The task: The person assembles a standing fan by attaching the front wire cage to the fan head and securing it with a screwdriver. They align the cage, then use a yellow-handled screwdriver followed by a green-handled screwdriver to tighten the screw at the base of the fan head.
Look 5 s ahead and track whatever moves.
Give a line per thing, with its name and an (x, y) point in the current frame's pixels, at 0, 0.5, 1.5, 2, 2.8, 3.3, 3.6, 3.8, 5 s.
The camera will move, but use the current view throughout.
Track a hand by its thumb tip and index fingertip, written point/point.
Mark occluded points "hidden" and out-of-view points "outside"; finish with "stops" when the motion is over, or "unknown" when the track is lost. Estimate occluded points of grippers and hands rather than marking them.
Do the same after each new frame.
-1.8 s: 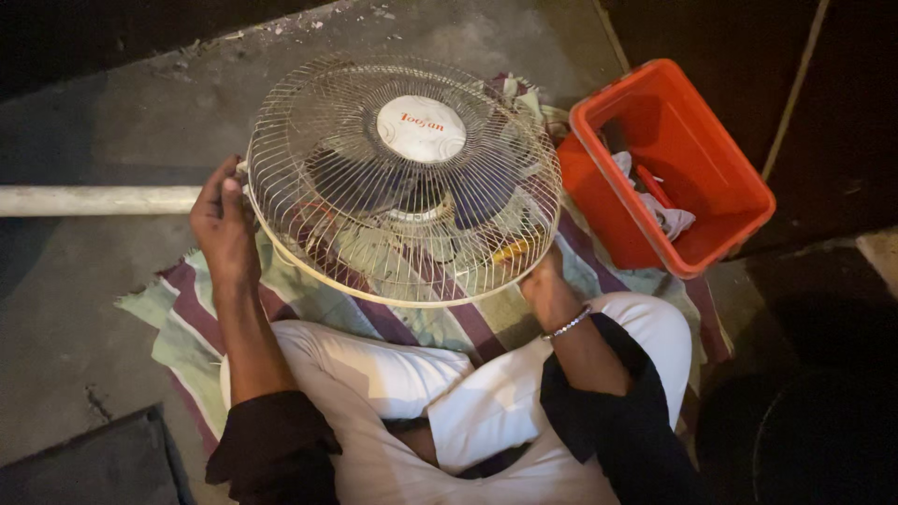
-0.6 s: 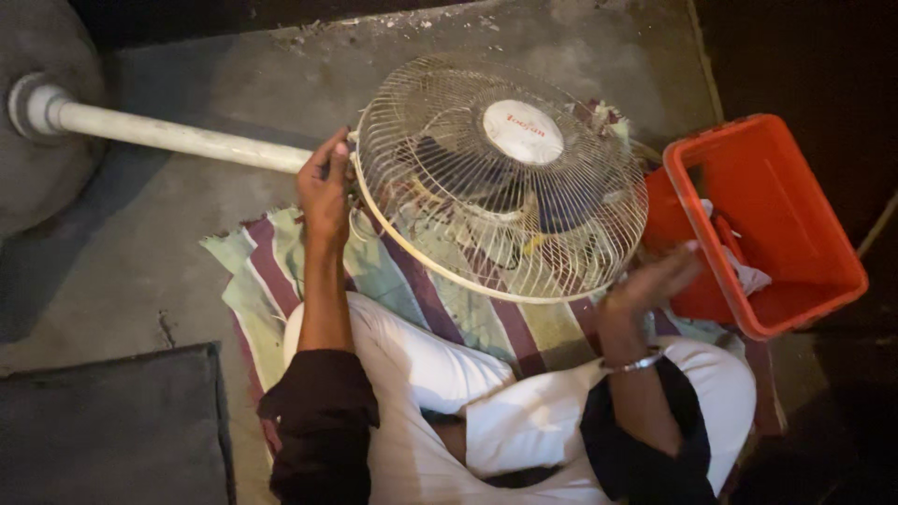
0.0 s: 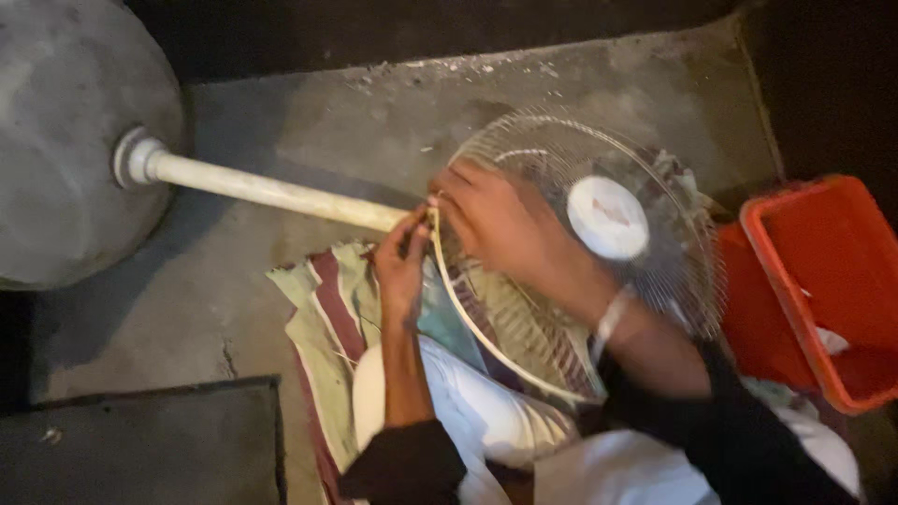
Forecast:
green-handled screwdriver: hidden (425, 214) (383, 114) (443, 133) (445, 137) stops
left hand: (426, 228)/(423, 209) (440, 245)/(434, 228) (444, 240)/(438, 216) (442, 238)/(436, 214) (441, 241)/(432, 214) stops
right hand: (443, 207)/(443, 196) (416, 200)/(411, 193) (375, 113)/(374, 89) (432, 105)/(437, 78) (438, 109)/(447, 81) (437, 110)/(449, 84) (444, 95)/(442, 86) (447, 93)/(442, 81) (444, 97)/(451, 91)

